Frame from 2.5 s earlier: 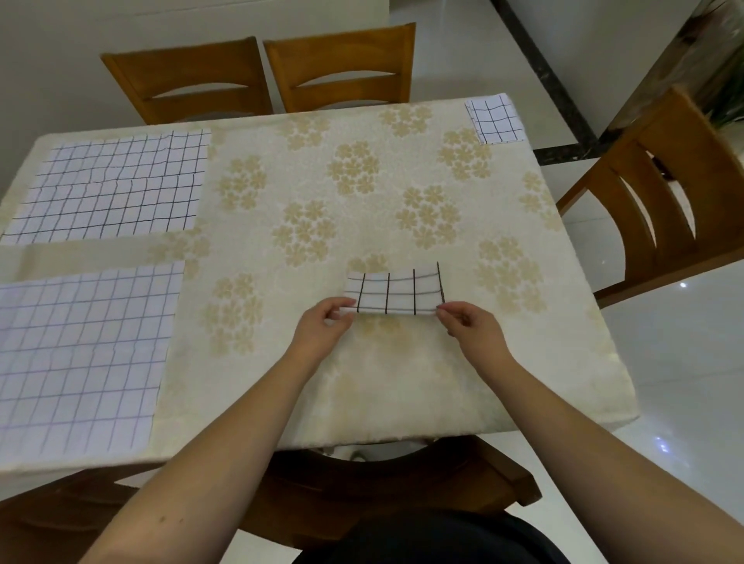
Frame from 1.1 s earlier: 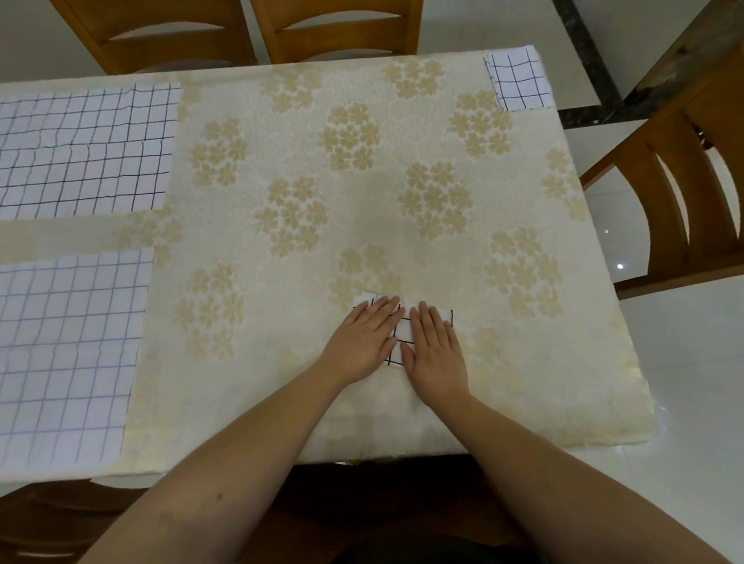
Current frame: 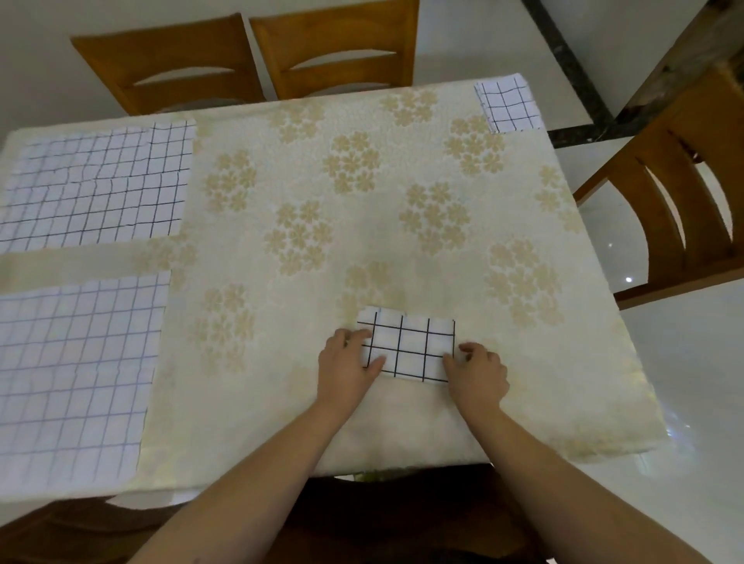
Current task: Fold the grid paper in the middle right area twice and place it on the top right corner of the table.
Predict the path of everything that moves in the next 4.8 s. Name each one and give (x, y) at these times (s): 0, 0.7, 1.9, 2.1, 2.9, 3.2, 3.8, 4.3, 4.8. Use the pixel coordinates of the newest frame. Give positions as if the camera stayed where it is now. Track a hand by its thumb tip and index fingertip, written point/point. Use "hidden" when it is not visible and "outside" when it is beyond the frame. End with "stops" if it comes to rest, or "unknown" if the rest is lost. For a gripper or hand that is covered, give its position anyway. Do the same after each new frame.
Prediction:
small folded white grid paper: (406, 344) (402, 347) (422, 408) (477, 428) outside outside outside outside outside
left hand: (379, 360)/(368, 337) (381, 368)/(373, 346) (375, 369)/(380, 367) (423, 392)/(429, 394) outside outside outside outside outside
right hand: (449, 356)/(464, 348) (435, 354)/(436, 359) (475, 412)/(485, 425) (534, 440)/(531, 443) outside outside outside outside outside

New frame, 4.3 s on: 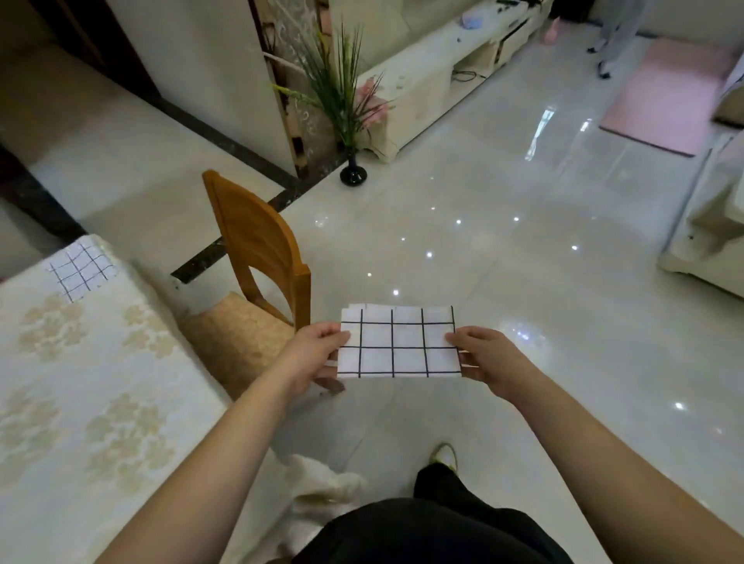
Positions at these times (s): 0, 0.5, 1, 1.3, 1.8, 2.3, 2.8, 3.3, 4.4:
small folded white grid paper: (399, 342) (435, 253) (382, 174) (353, 146) (306, 115) (263, 107) (200, 115) (162, 126) (83, 206)
left hand: (348, 334)/(353, 335) (388, 254)/(392, 254) (343, 177)/(347, 175) (317, 151)/(321, 152) (277, 125)/(280, 129) (238, 117)/(241, 125) (176, 127)/(181, 136) (146, 143)/(152, 148) (90, 228)/(101, 229)
right hand: (445, 338)/(444, 340) (473, 241)/(472, 245) (415, 163)/(414, 167) (384, 135)/(383, 138) (327, 103)/(327, 108) (279, 97)/(280, 99) (213, 101)/(214, 105) (167, 116)/(169, 117) (71, 198)/(76, 200)

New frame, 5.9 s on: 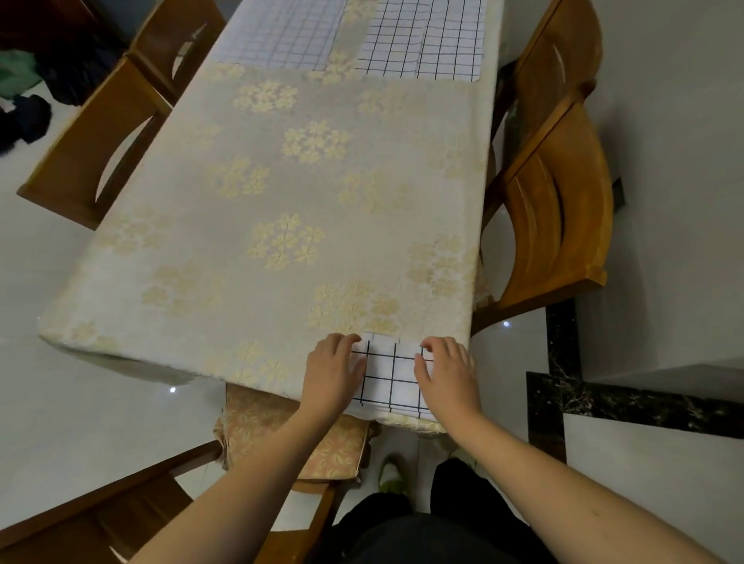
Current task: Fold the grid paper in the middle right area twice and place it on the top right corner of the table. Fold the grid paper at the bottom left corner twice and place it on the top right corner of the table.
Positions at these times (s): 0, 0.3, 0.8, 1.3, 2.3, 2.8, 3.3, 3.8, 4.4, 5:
left hand: (361, 356)/(354, 338) (383, 368)/(383, 338) (389, 386)/(390, 349) (393, 398)/(384, 349) (368, 428)/(359, 387) (384, 536)/(355, 489) outside outside outside outside
right hand: (419, 354)/(422, 345) (397, 369)/(404, 349) (402, 382)/(416, 349) (403, 381)/(415, 344) (409, 431)/(420, 388) (421, 515)/(434, 494) outside outside outside outside

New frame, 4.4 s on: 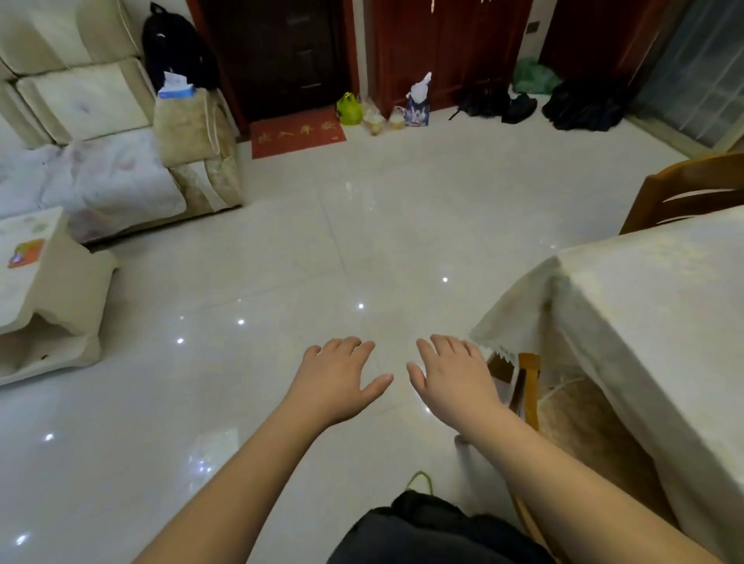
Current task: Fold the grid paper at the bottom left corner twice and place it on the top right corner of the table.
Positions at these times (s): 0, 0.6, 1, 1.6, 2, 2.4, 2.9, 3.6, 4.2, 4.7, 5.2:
left hand: (388, 373)/(372, 337) (403, 217)/(394, 216) (395, 164)/(394, 161) (481, 115)/(483, 112) (541, 94)/(545, 90) (584, 82)/(589, 80) (620, 65)/(629, 65) (736, 52)/(732, 67) outside outside outside
right hand: (410, 360)/(419, 337) (426, 217)/(432, 223) (417, 173)/(429, 182) (496, 121)/(510, 121) (555, 99)/(569, 99) (589, 90)/(607, 90) (629, 63)/(646, 69) (738, 65)/(741, 84) outside outside outside

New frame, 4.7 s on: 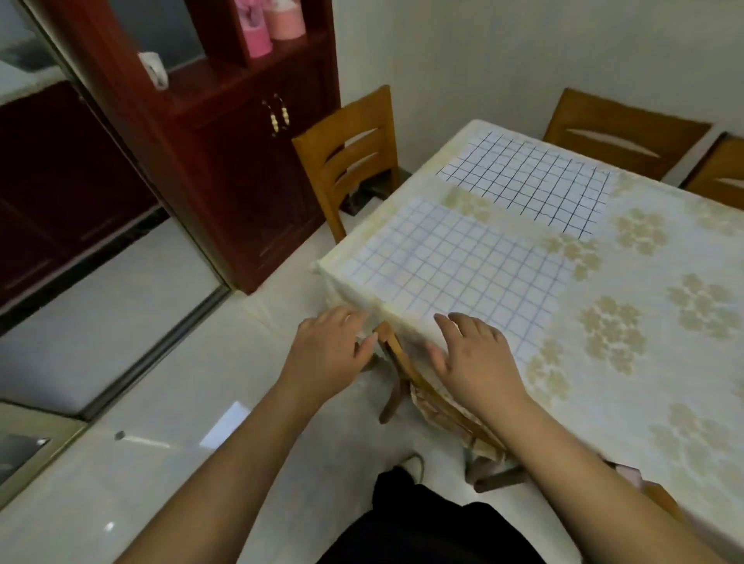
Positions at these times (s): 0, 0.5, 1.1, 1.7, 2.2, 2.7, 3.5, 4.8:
white grid paper with a faint-lined side: (456, 274) (456, 274) (456, 274) (456, 274) (456, 274) (457, 274) (468, 275) (499, 298)
left hand: (371, 331)/(366, 310) (410, 267)/(412, 256) (393, 256)/(400, 246) (362, 247)/(365, 240) (362, 251)/(357, 245) (367, 250)/(367, 251) (412, 223)/(410, 226) (533, 304)/(529, 306)
right hand: (432, 342)/(441, 324) (447, 287)/(455, 271) (420, 282)/(432, 285) (417, 291)/(432, 280) (419, 292)/(432, 282) (418, 292)/(432, 282) (428, 296)/(440, 285) (554, 307)/(551, 312)

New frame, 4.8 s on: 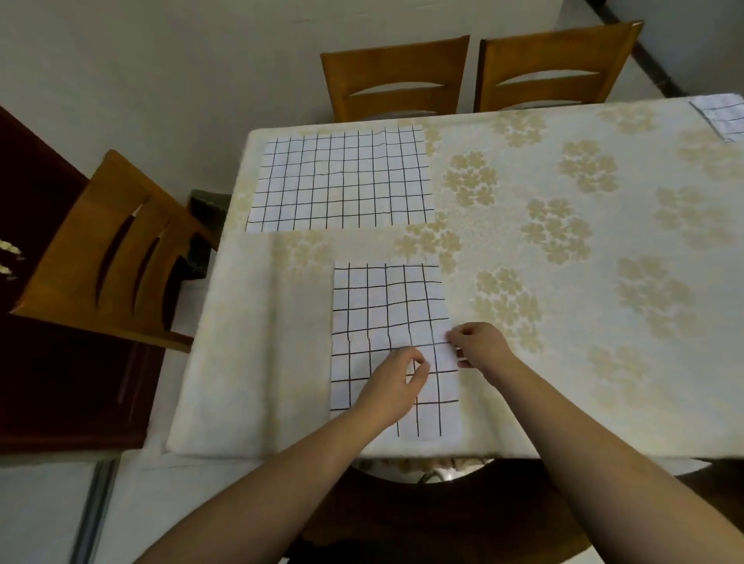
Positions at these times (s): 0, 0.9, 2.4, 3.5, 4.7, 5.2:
white grid paper with a faint-lined side: (392, 344) (393, 348) (395, 347) (387, 341) (386, 361) (386, 360)
left hand: (427, 363)/(425, 361) (369, 363)/(366, 333) (339, 345)/(335, 346) (323, 323)/(323, 309) (318, 410)/(326, 402) (346, 396)/(353, 364)
right hand: (448, 334)/(448, 344) (412, 342)/(415, 318) (440, 333)/(447, 333) (449, 317)/(450, 307) (459, 422)/(447, 406) (410, 394)/(406, 366)

